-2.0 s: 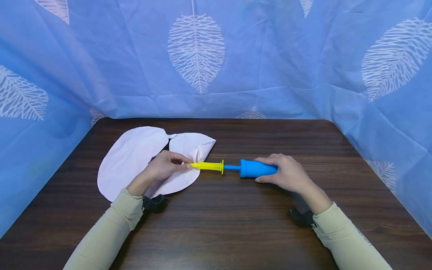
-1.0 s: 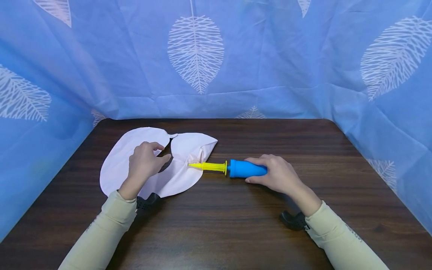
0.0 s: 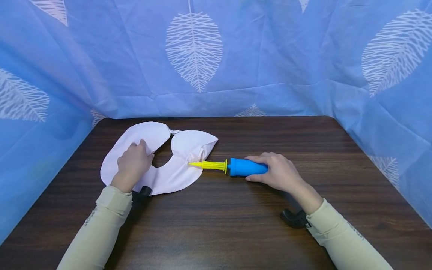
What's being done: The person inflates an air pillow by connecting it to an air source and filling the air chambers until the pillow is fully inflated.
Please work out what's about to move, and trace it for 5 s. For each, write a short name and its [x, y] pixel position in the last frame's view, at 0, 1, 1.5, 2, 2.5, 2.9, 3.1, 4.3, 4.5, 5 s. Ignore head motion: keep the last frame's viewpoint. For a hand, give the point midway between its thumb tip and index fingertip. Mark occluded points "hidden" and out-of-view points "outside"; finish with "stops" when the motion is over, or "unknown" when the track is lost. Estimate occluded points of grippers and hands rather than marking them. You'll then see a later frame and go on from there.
blue hand pump with yellow nozzle: [236, 167] [236, 167] [236, 167] [236, 167] [236, 167] [247, 167] [261, 166] [236, 163] [247, 163] [274, 166]
left hand: [152, 150] [167, 141] [191, 154] [196, 164] [196, 165] [195, 165] [194, 165] [197, 165] stops
right hand: [251, 168] [251, 168] [251, 168] [252, 168] [252, 167] [266, 168] [282, 167] [264, 163] [277, 163] [312, 166]

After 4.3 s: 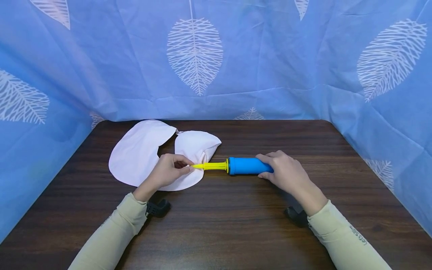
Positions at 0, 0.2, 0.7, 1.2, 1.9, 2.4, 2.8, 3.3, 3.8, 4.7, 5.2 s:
pale pink inflatable neck pillow: [149, 156] [149, 156] [149, 156] [149, 162] [147, 163] stops
blue hand pump with yellow nozzle: [236, 166] [246, 166] [273, 169] [244, 172] [256, 172] [269, 170] [238, 171] [251, 172] [271, 171] [244, 173] [274, 173]
right hand: [263, 166] [276, 166] [310, 169] [274, 173] [288, 173] [301, 171] [269, 172] [283, 174] [305, 174] [275, 176] [308, 175]

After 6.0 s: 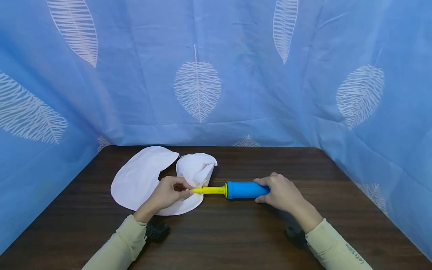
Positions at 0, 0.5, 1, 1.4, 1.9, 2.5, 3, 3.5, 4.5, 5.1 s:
blue hand pump with yellow nozzle: [234, 191] [257, 189] [267, 189] [237, 189] [247, 190] [269, 189] [236, 190] [243, 190] [239, 189] [243, 191]
right hand: [260, 191] [286, 189] [298, 190] [264, 189] [275, 189] [300, 190] [263, 191] [273, 190] [267, 190] [272, 191]

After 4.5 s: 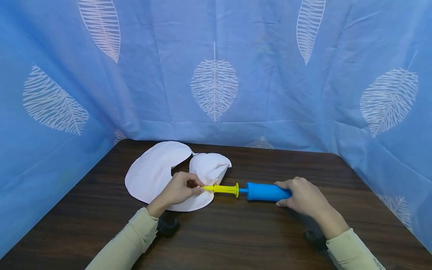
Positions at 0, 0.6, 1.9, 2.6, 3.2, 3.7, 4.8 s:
blue hand pump with yellow nozzle: [252, 191] [255, 193] [246, 193] [263, 194] [247, 194] [270, 194] [249, 193]
right hand: [281, 194] [286, 196] [272, 195] [292, 196] [274, 196] [301, 196] [275, 195]

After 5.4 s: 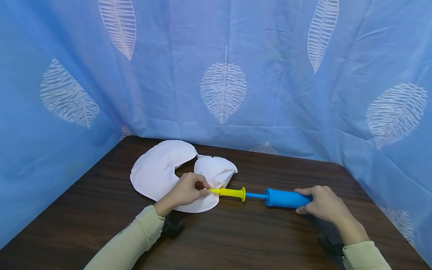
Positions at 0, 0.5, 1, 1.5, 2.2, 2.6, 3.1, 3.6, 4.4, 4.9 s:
blue hand pump with yellow nozzle: [269, 197] [256, 196] [254, 196] [265, 197] [262, 197] [259, 197] [263, 197] [256, 196] [272, 198] [250, 196]
right hand: [298, 200] [285, 200] [282, 200] [294, 201] [294, 201] [288, 199] [294, 200] [286, 200] [303, 200] [279, 199]

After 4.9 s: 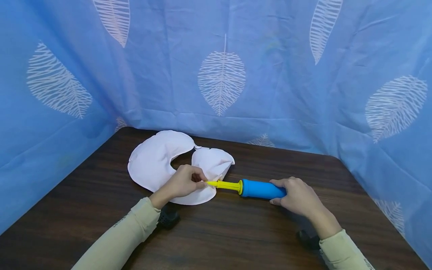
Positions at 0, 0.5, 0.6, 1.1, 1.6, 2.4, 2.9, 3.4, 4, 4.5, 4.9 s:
blue hand pump with yellow nozzle: [248, 189] [253, 189] [259, 189] [271, 189] [269, 188] [256, 188] [244, 189] [260, 188] [272, 187] [250, 187] [247, 187]
right hand: [276, 192] [282, 192] [288, 192] [303, 192] [300, 190] [284, 190] [271, 192] [290, 191] [302, 190] [278, 190] [275, 190]

